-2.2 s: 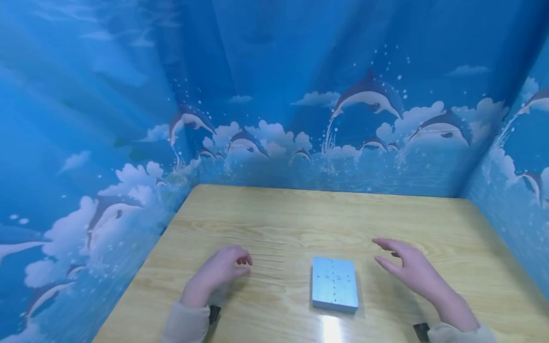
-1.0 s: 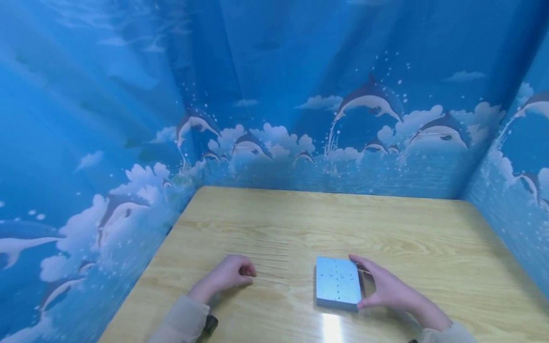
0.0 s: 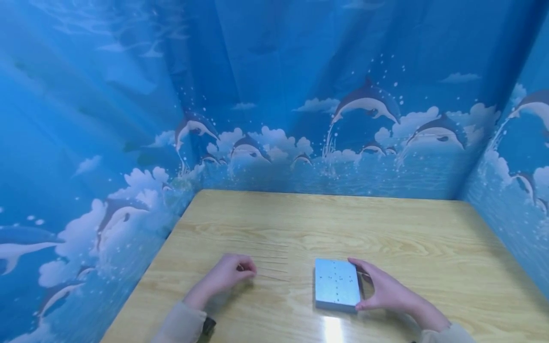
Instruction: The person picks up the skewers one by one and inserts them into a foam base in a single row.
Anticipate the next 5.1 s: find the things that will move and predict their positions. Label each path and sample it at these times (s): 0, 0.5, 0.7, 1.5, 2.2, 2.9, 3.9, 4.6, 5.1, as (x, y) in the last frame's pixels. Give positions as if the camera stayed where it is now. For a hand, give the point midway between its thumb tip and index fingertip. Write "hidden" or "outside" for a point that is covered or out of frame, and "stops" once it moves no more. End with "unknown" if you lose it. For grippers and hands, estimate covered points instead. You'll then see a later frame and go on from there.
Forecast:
thin wooden skewer: (262, 274) (283, 252) (295, 243) (341, 244) (354, 251) (357, 253) stops
left hand: (255, 275) (283, 253) (295, 244) (342, 248) (356, 255) (358, 257) (359, 260) (350, 252) (281, 232)

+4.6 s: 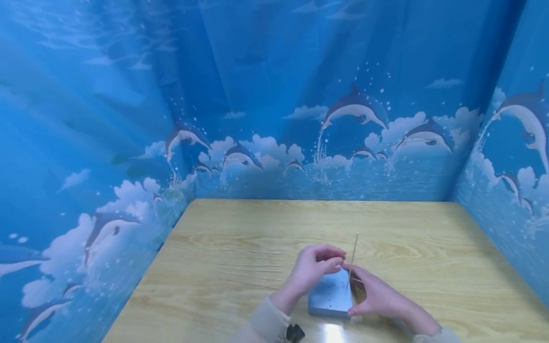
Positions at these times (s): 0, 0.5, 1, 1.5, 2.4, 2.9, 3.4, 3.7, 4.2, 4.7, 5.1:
thin wooden skewer: (252, 283) (252, 283) (252, 283) (252, 284) (254, 283) (255, 277) (272, 267) (290, 253) (319, 248) (335, 254) (342, 256)
left hand: (342, 257) (273, 240) (253, 269) (250, 283) (248, 285) (252, 277) (272, 266) (288, 257) (318, 251) (335, 257) (343, 260)

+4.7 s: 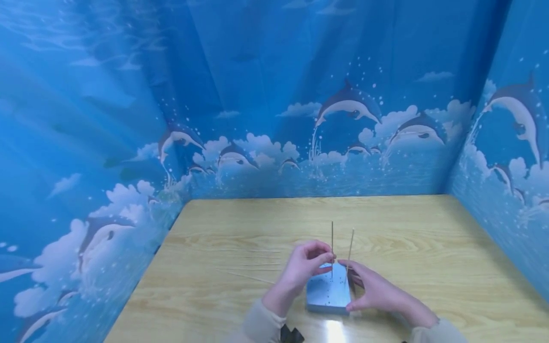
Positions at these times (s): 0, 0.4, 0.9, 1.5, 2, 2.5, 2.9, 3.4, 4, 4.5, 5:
left hand: (332, 254) (340, 257) (341, 259) (341, 259) (342, 259) (340, 261) (340, 260) (306, 242) (248, 241) (242, 260) (243, 273)

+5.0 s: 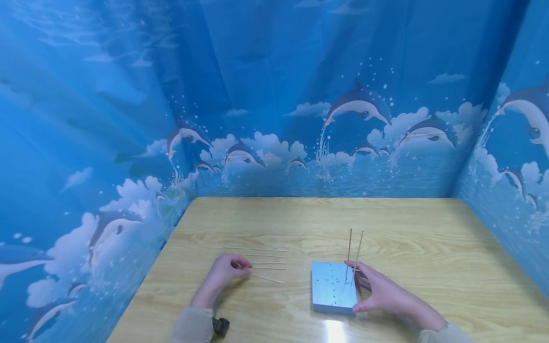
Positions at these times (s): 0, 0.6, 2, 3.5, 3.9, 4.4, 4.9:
thin wooden skewer: (255, 275) (256, 274) (269, 253) (335, 250) (339, 253) stops
left hand: (249, 271) (246, 276) (263, 252) (337, 256) (340, 258) stops

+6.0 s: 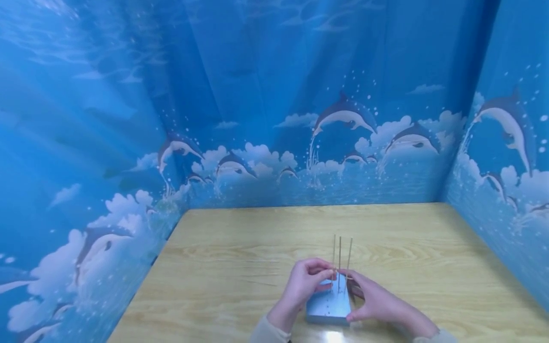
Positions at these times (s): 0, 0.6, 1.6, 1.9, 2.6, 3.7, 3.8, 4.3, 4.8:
thin wooden skewer: (248, 282) (248, 282) (248, 282) (248, 282) (248, 282) (247, 279) (247, 278) (249, 264) (271, 255)
left hand: (332, 270) (333, 272) (256, 243) (246, 255) (241, 274) (242, 280) (242, 279) (243, 264) (269, 257)

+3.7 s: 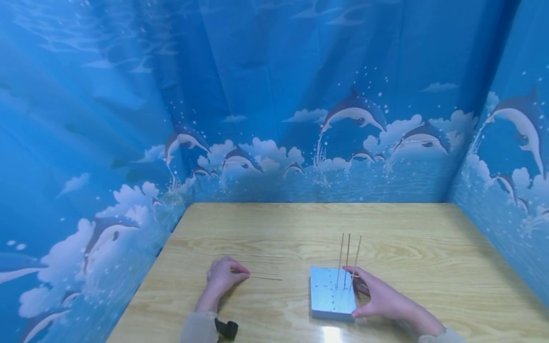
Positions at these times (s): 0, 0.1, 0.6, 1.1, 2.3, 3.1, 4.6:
thin wooden skewer: (253, 273) (253, 273) (256, 259) (279, 250) (327, 254) (333, 255) (329, 258)
left hand: (247, 275) (247, 274) (249, 259) (275, 253) (328, 259) stops

